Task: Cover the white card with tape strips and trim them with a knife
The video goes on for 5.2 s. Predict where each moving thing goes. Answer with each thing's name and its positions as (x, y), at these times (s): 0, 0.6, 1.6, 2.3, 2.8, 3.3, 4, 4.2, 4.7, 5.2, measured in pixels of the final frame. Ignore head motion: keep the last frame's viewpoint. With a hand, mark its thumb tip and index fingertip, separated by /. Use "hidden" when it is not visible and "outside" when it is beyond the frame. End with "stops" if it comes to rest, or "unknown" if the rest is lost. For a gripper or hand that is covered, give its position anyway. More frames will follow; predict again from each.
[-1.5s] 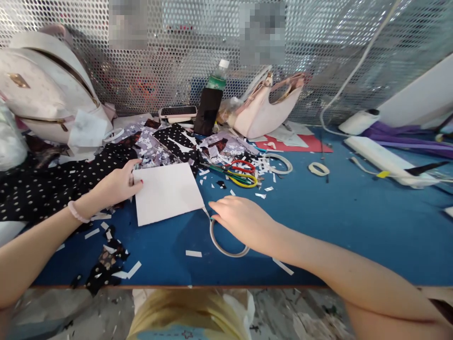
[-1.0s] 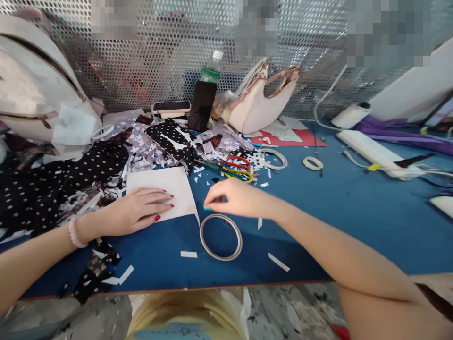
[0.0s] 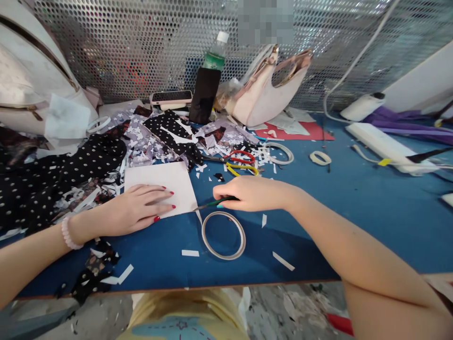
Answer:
green utility knife: (214, 202) (218, 203) (215, 205) (217, 205) (222, 199) (210, 179) stops
right hand: (223, 202)/(226, 204) (226, 203)/(232, 205) (234, 200)/(231, 211) (240, 197)/(232, 208) (230, 198)/(236, 202) (219, 205)/(206, 204) (209, 227)/(208, 238) (208, 231)/(212, 243) (210, 239)/(214, 249) (208, 248)/(213, 254)

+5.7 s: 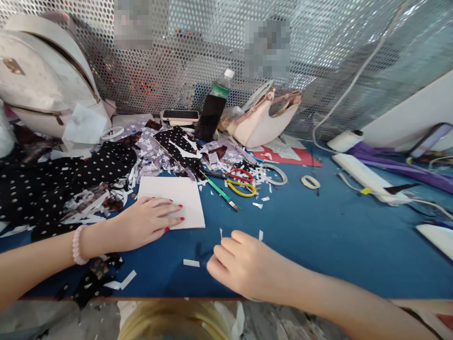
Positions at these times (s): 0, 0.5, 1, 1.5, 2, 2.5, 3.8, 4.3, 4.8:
white card: (170, 201) (170, 201) (170, 201) (170, 201) (171, 202) (166, 209) (156, 223) stops
thin white tape roll: (246, 275) (213, 227) (196, 224) (193, 226) (229, 152) (224, 160) stops
green utility knife: (222, 194) (222, 194) (222, 194) (222, 194) (222, 194) (222, 194) (228, 195) (219, 213) (216, 229)
left hand: (167, 227)/(183, 221) (198, 247)/(198, 234) (198, 241)/(197, 255) (190, 242)/(193, 251) (182, 213)/(184, 182) (170, 225)/(186, 189) (166, 221)/(189, 205) (160, 222)/(180, 191) (167, 191)/(172, 179)
right hand: (216, 254)/(221, 265) (205, 202)/(207, 219) (190, 206)/(188, 210) (182, 201)/(177, 204) (229, 147)/(229, 162) (217, 166)/(223, 176) (216, 195)/(211, 198) (202, 219)/(200, 217) (200, 228)/(198, 231)

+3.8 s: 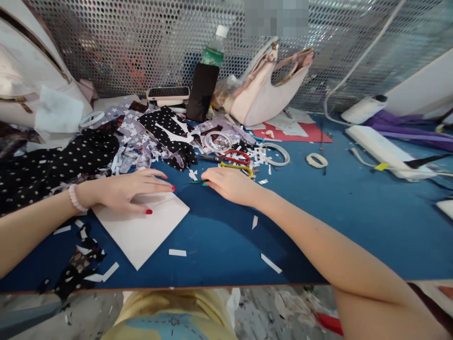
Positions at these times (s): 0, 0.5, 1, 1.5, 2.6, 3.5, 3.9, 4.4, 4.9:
white card: (140, 215) (141, 215) (141, 214) (152, 201) (152, 201) (152, 201) (154, 201) (160, 198) (165, 200)
green utility knife: (200, 183) (189, 205) (187, 222) (190, 179) hidden (183, 177) (187, 180) (193, 176) (199, 167)
left hand: (150, 213)/(174, 194) (144, 213)/(164, 180) (147, 181)/(154, 167) (155, 69)/(172, 63) (189, 92)/(186, 81) (148, 230)/(160, 201) (147, 229)/(157, 194) (149, 231)/(161, 201) (151, 231)/(163, 205)
right hand: (205, 182)/(199, 185) (189, 209)/(187, 206) (187, 218)/(185, 220) (197, 182)/(190, 184) (138, 134)/(140, 124) (199, 179)/(196, 181) (201, 179)/(200, 183) (206, 178)/(205, 180) (206, 170)/(203, 170)

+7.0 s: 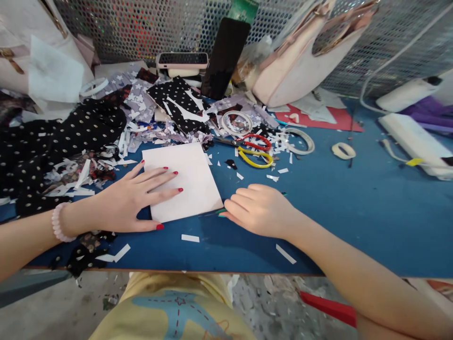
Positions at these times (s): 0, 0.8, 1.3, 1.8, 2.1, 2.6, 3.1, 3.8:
white card: (182, 181) (176, 181) (167, 183) (167, 183) (169, 178) stops
green utility knife: (222, 211) (225, 212) (216, 212) (197, 213) (195, 212) (195, 212) (201, 212) (211, 208)
left hand: (156, 218)/(181, 192) (160, 217)/(180, 206) (222, 148)/(240, 147) unknown
right hand: (219, 208)/(233, 212) (211, 210)/(227, 216) (205, 209)/(215, 212) (198, 208)/(212, 213) (207, 206)/(211, 216) (212, 208)/(213, 217) (209, 207)/(218, 213) (214, 206)/(230, 211)

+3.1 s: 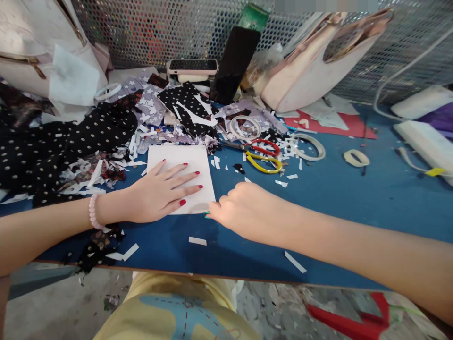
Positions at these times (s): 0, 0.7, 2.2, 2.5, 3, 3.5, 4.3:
green utility knife: (208, 214) (218, 211) (221, 221) (193, 218) stops
right hand: (217, 210)/(226, 217) (222, 209)/(238, 215) (225, 213)/(247, 227) (196, 216)/(212, 229) (192, 213)/(209, 225) (192, 212)/(209, 225) (199, 212)/(212, 225)

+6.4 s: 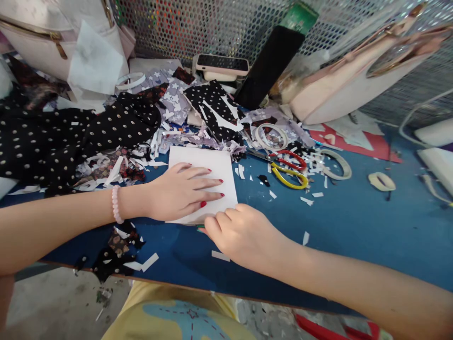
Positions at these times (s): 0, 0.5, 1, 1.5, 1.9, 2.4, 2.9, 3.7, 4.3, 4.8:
white card: (201, 184) (201, 185) (201, 185) (201, 185) (201, 185) (202, 183) (206, 185) (203, 182) (230, 179) (235, 162)
green utility knife: (200, 226) (214, 232) (242, 238) (322, 199) (396, 202) stops
left hand: (202, 203)/(221, 197) (204, 204)/(219, 197) (202, 205)/(219, 197) (199, 201)/(216, 195) (197, 193)/(211, 192) (194, 193)/(209, 191) (190, 217)/(212, 201) (181, 210)/(213, 212) (189, 201)/(216, 175) (190, 161)/(187, 156)
right hand: (202, 221)/(220, 235) (211, 219)/(227, 236) (222, 221)/(240, 237) (261, 202)/(271, 214) (236, 209)/(231, 192) (230, 221)/(227, 220) (248, 214)/(234, 214) (230, 221)/(228, 212) (295, 204)/(281, 201) (392, 126)/(360, 126)

